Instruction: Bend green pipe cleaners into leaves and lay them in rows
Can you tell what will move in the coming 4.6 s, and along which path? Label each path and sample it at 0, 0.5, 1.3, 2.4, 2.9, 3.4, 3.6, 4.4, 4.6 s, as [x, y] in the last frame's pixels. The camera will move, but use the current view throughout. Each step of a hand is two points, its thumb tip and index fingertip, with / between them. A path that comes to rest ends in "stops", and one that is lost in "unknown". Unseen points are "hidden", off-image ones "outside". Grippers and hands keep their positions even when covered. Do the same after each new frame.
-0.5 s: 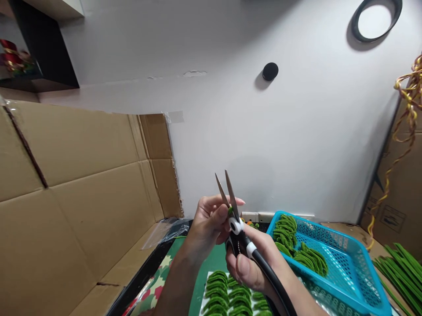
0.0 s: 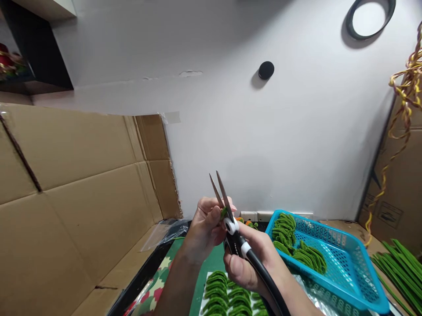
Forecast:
black and white scissors: [236, 237] [237, 237] [238, 236] [242, 239] [245, 234] [249, 231] [249, 231] [252, 224] [258, 219]
short green pipe cleaner: [224, 212] [224, 212] [226, 211] [230, 211] [233, 208] [240, 208] [241, 206] [235, 198] [233, 195]
left hand: [217, 209]/[232, 212] [220, 209]/[234, 214] [225, 207]/[235, 214] [230, 209]/[237, 222] [234, 209]/[238, 221] [241, 206]/[246, 218] [241, 206]/[248, 217] [240, 198]/[242, 200] [238, 193]/[242, 199]
right hand: [226, 261]/[216, 248] [223, 280]/[217, 247] [220, 283]/[216, 240] [228, 292]/[226, 251] [228, 261]/[233, 249] [243, 264]/[244, 245] [242, 262]/[245, 245] [236, 240]/[244, 233] [241, 233]/[249, 229]

